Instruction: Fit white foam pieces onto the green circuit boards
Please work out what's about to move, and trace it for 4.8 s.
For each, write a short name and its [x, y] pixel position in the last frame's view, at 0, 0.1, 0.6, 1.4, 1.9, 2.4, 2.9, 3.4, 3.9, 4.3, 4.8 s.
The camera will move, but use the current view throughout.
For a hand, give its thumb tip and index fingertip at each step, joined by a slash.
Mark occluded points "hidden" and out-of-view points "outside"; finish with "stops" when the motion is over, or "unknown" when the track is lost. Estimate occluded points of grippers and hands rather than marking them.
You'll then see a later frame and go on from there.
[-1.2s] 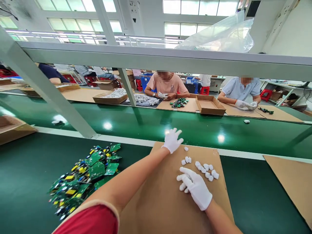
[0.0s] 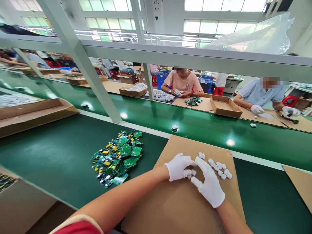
green circuit board: hidden hidden hidden [155, 147] [188, 155] [181, 157] [184, 159] [185, 160] [189, 160] [193, 162] [196, 167]
left hand: [191, 170]/[196, 169] [183, 169]/[190, 164] [140, 134]/[140, 129] [155, 152]/[157, 147] [187, 152]/[189, 150] [182, 151]/[185, 151] [183, 151]/[187, 153] [184, 151]/[188, 153] [188, 156]/[191, 154] [193, 162]/[195, 161] [199, 172]/[201, 164]
right hand: [197, 177]/[196, 162] [192, 182]/[190, 166] [186, 191]/[178, 178] [188, 189]/[186, 171] [195, 186]/[194, 168] [193, 194]/[194, 169] [190, 200]/[190, 171] [190, 195]/[193, 168] [203, 176]/[203, 164] [204, 170]/[203, 165] [203, 172]/[201, 171]

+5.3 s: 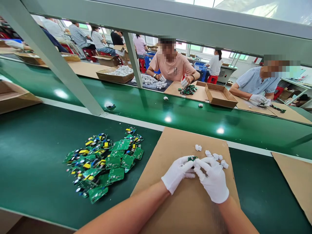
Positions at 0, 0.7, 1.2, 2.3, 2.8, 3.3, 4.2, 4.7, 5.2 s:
green circuit board: [192, 160] [194, 162] [197, 163] [197, 170] [198, 163] [195, 164] [200, 163] stops
left hand: [196, 163]/[198, 161] [200, 165]/[199, 167] [198, 164]/[199, 168] [197, 169]/[200, 170] [199, 166]/[202, 167] [200, 167]/[199, 171] [202, 167]/[203, 170] [202, 167]/[205, 168] [199, 167]/[205, 166]
right hand: [199, 166]/[195, 161] [197, 168]/[195, 161] [194, 168]/[194, 155] [195, 169]/[193, 158] [198, 167]/[198, 153] [195, 172]/[190, 165] [201, 163]/[192, 157] [201, 161]/[190, 165] [197, 165]/[192, 165]

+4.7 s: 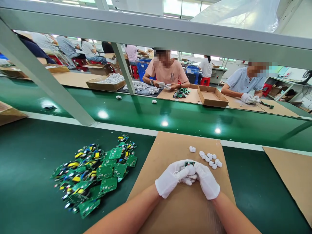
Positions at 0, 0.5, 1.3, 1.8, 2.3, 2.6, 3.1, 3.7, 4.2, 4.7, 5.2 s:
green circuit board: [190, 164] [190, 164] [188, 164] [188, 162] [179, 135] [176, 128] [134, 128] stops
green circuit board: hidden hidden hidden hidden hidden hidden hidden hidden hidden [140, 154] [184, 161]
left hand: [194, 167]/[198, 169] [191, 168]/[198, 166] [194, 168]/[197, 170] [186, 159]/[187, 158] [181, 126]/[177, 123] [174, 127]/[171, 122] [138, 163]/[145, 153] outside/[167, 188] [139, 168]/[143, 159] [145, 148]/[146, 148] [182, 154]/[185, 153]
right hand: [193, 162]/[184, 167] [189, 166]/[185, 167] [191, 165]/[184, 166] [207, 157]/[205, 154] [210, 165]/[206, 162] [187, 186]/[183, 169] [181, 206]/[178, 173] [183, 202]/[180, 171] [182, 191]/[184, 165] [191, 173]/[187, 161] [203, 164]/[199, 162]

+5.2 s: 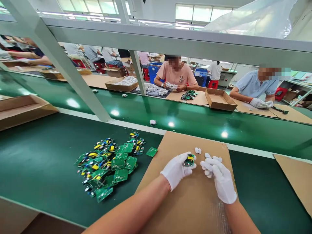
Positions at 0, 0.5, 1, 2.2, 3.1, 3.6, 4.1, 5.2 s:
green circuit board: [189, 160] [192, 162] [187, 161] [192, 164] [192, 164] [196, 167] hidden [195, 171]
white foam piece: [207, 173] [199, 168] [194, 165] [197, 167] [197, 167] [198, 170] hidden hidden
left hand: [188, 153]/[191, 153] [194, 167]/[194, 160] [190, 158]/[192, 159] [194, 163]/[197, 162] [197, 167]/[200, 169] [197, 168]/[201, 168] [195, 165]/[197, 170] [195, 170]/[199, 170]
right hand: [209, 165]/[205, 163] [203, 170]/[201, 165] [200, 171]/[199, 164] [199, 169]/[196, 163] [197, 171]/[195, 166] [194, 171]/[195, 161] [194, 171]/[190, 169] [197, 170]/[194, 159]

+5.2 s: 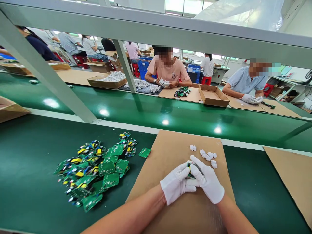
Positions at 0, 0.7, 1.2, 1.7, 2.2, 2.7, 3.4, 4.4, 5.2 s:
green circuit board: [190, 170] [197, 165] [194, 164] [193, 163] [204, 166] [193, 134] [132, 119] stops
green circuit board: [145, 153] [145, 153] [145, 153] [145, 153] [145, 153] [145, 153] [145, 153] [183, 154] [187, 160]
white foam piece: hidden [196, 169] [194, 170] hidden hidden hidden [132, 118] stops
left hand: [191, 168]/[194, 168] [194, 169]/[198, 168] [195, 167]/[197, 171] [192, 166]/[195, 170] [188, 160]/[188, 162] [185, 132]/[184, 131] [151, 146]/[156, 139] [179, 152]/[184, 152] [191, 164]/[191, 155]
right hand: [192, 168]/[189, 157] [196, 165]/[191, 155] [194, 164]/[188, 160] [190, 168]/[188, 159] [207, 161]/[210, 147] [209, 166]/[204, 162] [182, 214]/[178, 176] [194, 174]/[188, 161] [196, 167]/[194, 162]

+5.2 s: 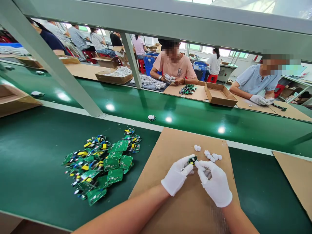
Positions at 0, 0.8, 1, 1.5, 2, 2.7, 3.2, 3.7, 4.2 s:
green circuit board: [193, 161] [193, 164] [194, 164] [197, 164] [198, 166] [198, 172] [196, 170] stops
white foam piece: [197, 164] [196, 167] [194, 169] [198, 168] [196, 169] [199, 167] [198, 167] [199, 173] [198, 174]
left hand: [196, 166]/[197, 156] [202, 168]/[198, 168] [203, 169]/[198, 170] [199, 166]/[200, 170] [196, 163]/[198, 172] [196, 166]/[201, 167] [198, 168]/[199, 170] [202, 174]/[206, 170] [202, 174]/[204, 173]
right hand: [201, 169]/[199, 163] [199, 170]/[192, 170] [198, 172]/[196, 165] [195, 170]/[195, 156] [195, 174]/[196, 155] [202, 166]/[196, 161] [198, 167]/[195, 156] [202, 166]/[194, 158] [199, 166]/[192, 160]

